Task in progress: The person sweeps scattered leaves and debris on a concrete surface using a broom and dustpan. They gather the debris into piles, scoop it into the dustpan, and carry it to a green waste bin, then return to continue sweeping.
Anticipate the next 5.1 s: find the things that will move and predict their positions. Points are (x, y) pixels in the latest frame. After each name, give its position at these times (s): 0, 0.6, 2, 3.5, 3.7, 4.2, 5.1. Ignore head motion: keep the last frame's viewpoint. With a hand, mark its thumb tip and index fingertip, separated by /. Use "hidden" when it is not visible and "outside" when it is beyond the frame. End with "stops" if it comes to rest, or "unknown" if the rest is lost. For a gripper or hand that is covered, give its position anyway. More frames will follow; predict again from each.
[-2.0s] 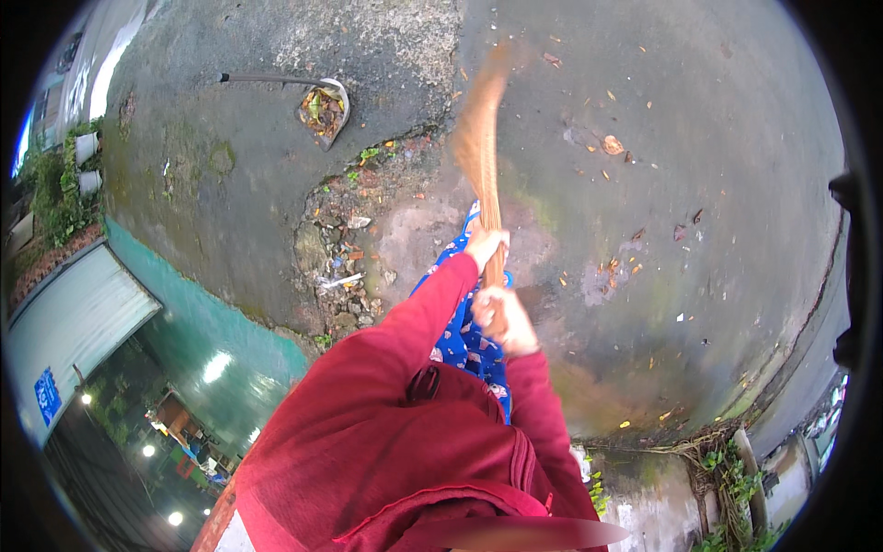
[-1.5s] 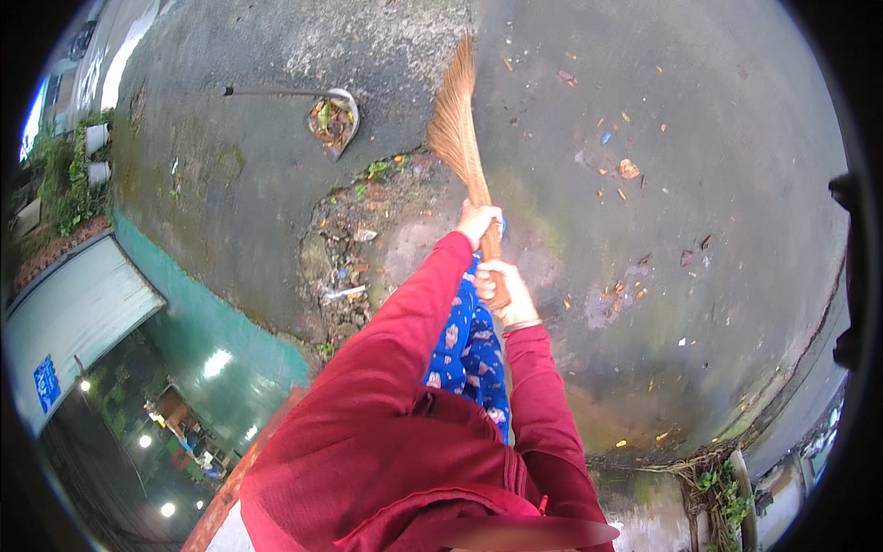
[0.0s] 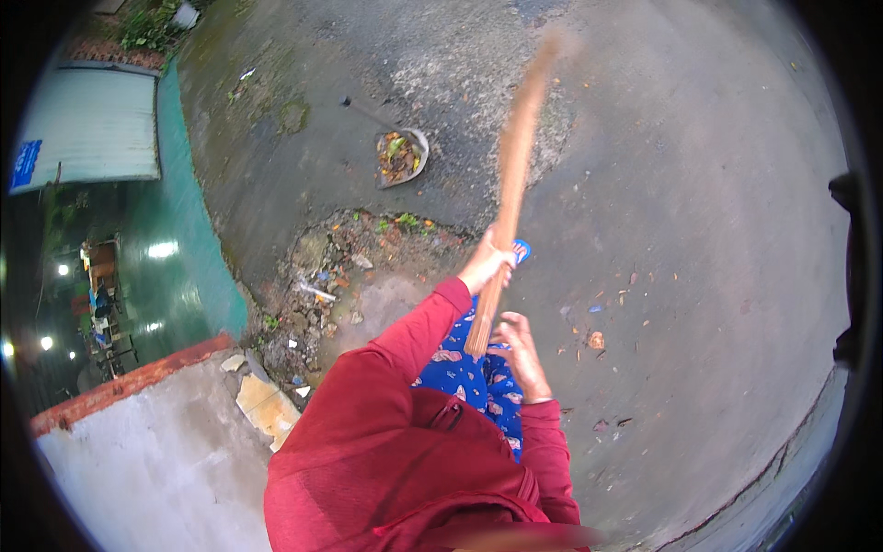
brown straw broom: (515, 172) (515, 148) (501, 116) (616, 290) (611, 237) (566, 440) (618, 417)
left hand: (513, 262)/(500, 226) (516, 211)/(496, 183) (509, 163)/(494, 145) (557, 294)/(564, 286) (576, 253)/(577, 247) (533, 439)/(536, 429) (577, 428)/(592, 407)
right hand: (510, 329)/(508, 320) (566, 420)/(566, 419) (595, 386)/(596, 381) (487, 440)/(491, 436) (454, 441)/(457, 438) (406, 437)/(407, 434) (409, 418)/(407, 415)

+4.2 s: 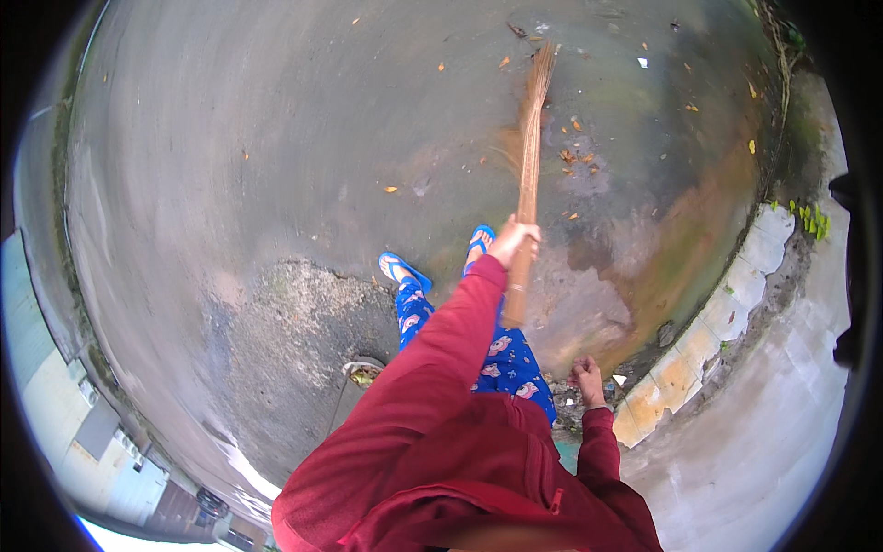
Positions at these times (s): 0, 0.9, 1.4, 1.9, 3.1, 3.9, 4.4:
brown straw broom: (530, 172) (485, 83) (319, 38) (523, 60) (551, 237) (570, 118) (410, 125)
left hand: (533, 238)/(528, 224) (516, 150)/(488, 132) (317, 86)/(315, 84) (534, 117)/(529, 111) (492, 199)/(485, 194) (527, 51)/(520, 61) outside
right hand: (576, 365)/(576, 360) (545, 375)/(544, 374) (602, 245)/(602, 238) (535, 321)/(536, 317) (518, 140)/(513, 133) outside (392, 42)/(387, 42)

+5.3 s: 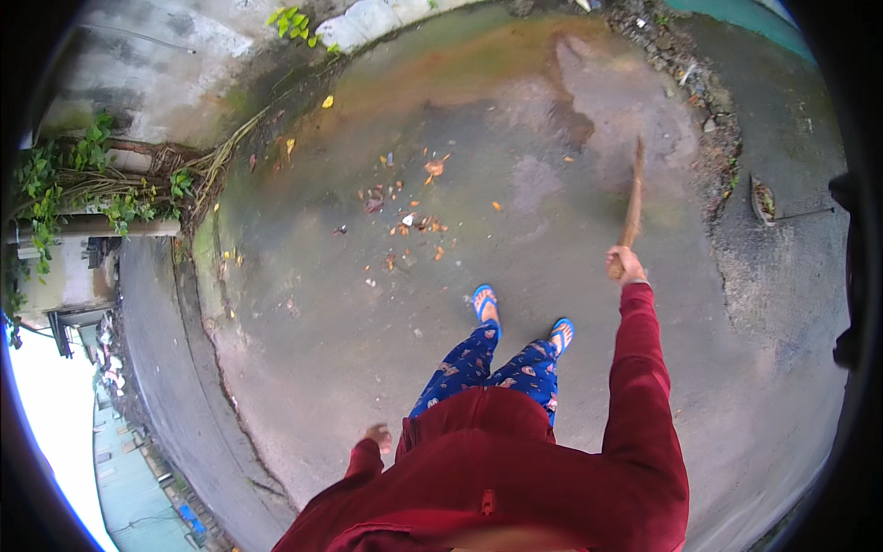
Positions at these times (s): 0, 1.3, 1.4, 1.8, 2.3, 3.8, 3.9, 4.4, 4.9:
brown straw broom: (633, 214) (466, 260) (447, 247) (531, 130) (429, 158) (300, 168) (275, 145) (256, 104) (234, 122)
left hand: (387, 429)/(386, 418) (388, 389)/(392, 382) (384, 369)/(388, 361) (403, 355)/(402, 343) (437, 383)/(436, 371) (386, 206)/(388, 210) (381, 193)/(383, 199) (366, 152)/(370, 161) (300, 162)/(302, 169)
right hand: (606, 252)/(608, 252) (465, 321)/(469, 323) (461, 298)/(468, 300) (560, 199)/(570, 198) (459, 229)/(462, 230) (332, 137)/(339, 140) (309, 104)/(311, 105) (275, 111)/(275, 110) (249, 81)/(253, 83)

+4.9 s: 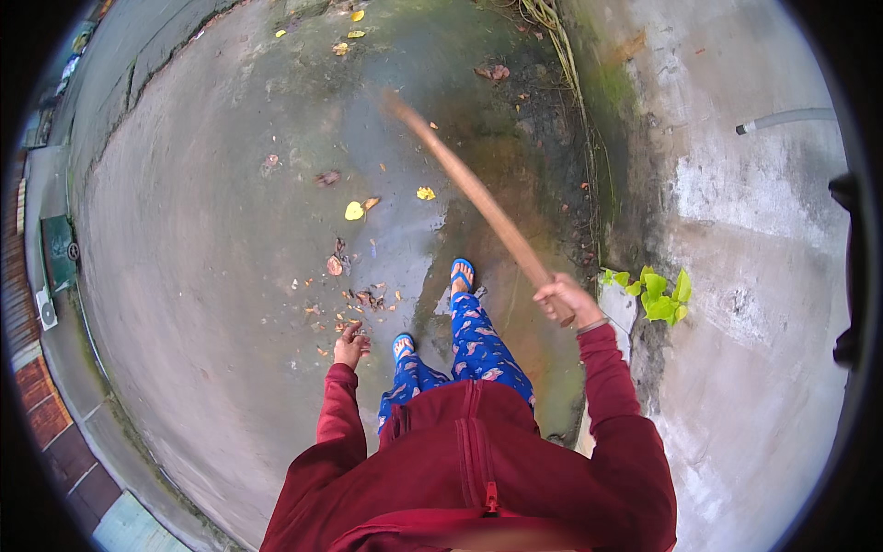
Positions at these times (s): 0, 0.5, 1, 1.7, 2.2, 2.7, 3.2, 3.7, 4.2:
brown straw broom: (486, 204) (517, 116) (436, 238) (353, 230) (539, 70) (403, 45) (494, 43) outside outside
left hand: (361, 341)/(361, 325) (379, 415)/(379, 405) (392, 330)/(392, 313) (356, 339)/(356, 325) (361, 308)/(362, 298) (354, 158)/(356, 148) (343, 232)/(347, 229) (321, 119)/(326, 111) (336, 195)/(341, 194)
right hand: (539, 292)/(540, 282) (511, 186)/(519, 183) (520, 318)/(514, 305) (428, 297)/(432, 294) (535, 125)/(537, 127) (481, 82)/(481, 83) (517, 89)/(521, 91) (488, 19)/(489, 23) outside

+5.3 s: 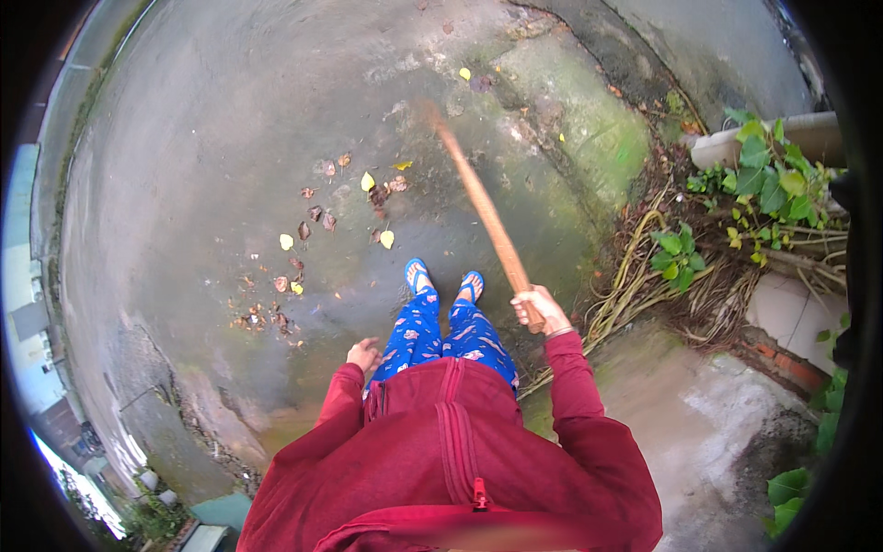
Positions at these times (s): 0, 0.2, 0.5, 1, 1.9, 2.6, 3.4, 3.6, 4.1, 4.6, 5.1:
brown straw broom: (486, 213) (553, 166) (557, 113) (451, 121) (361, 184) (308, 283) (305, 312) (303, 280) (321, 161) (245, 262) (277, 312)
left hand: (373, 353)/(376, 340) (376, 320)/(379, 304) (344, 359)/(342, 347) (396, 290)/(398, 277) (418, 211)/(428, 221) (349, 281)/(347, 280) (346, 321)/(338, 316) (342, 287)/(338, 288) (387, 409)/(386, 406) (278, 259)/(299, 258) (292, 318)/(294, 318)
right hand: (516, 299)/(520, 295) (563, 247)/(567, 247) (550, 155)/(552, 156) (517, 180)/(520, 178) (441, 225)/(443, 227) (334, 322)/(337, 323) (339, 360)/(344, 361) (349, 323)/(354, 323) (336, 208)/(338, 210) (283, 257)/(288, 260) (298, 198)/(307, 197)

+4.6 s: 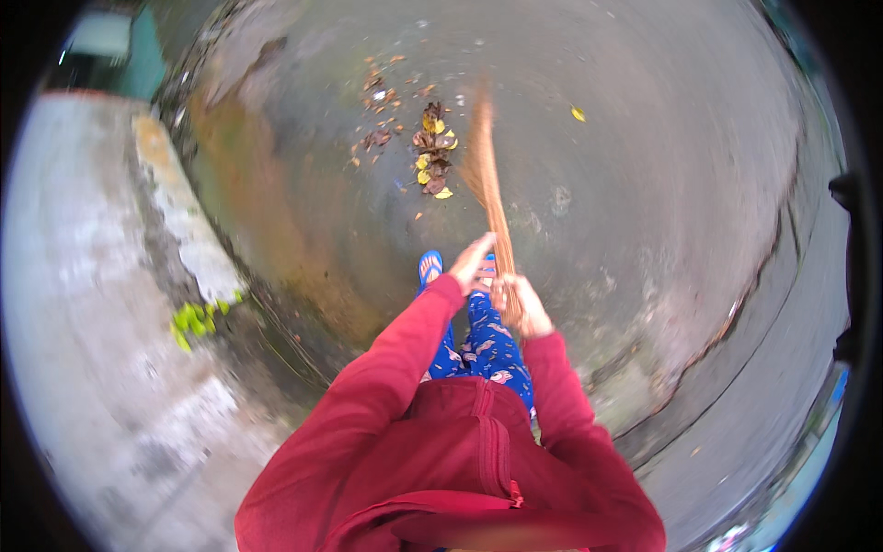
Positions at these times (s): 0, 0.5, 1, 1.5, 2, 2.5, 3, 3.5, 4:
brown straw broom: (493, 200) (413, 204) (352, 143) (352, 259) (408, 95) (353, 90) (316, 102) (284, 85) (221, 93)
left hand: (492, 246)/(485, 250) (410, 234)/(409, 232) (351, 187)/(353, 174) (372, 253)/(375, 258) (457, 90)/(444, 102) (384, 96)/(382, 100) (339, 112)/(325, 116) (290, 112)/(289, 111) (231, 80)/(230, 82)
right hand: (500, 278)/(496, 283) (563, 296)/(561, 298) (588, 258)/(588, 261) (611, 124)/(608, 126) (646, 126)/(645, 129) (616, 144)/(616, 147) (512, 150)/(515, 151) (476, 95)/(480, 97) (448, 3)/(451, 3)

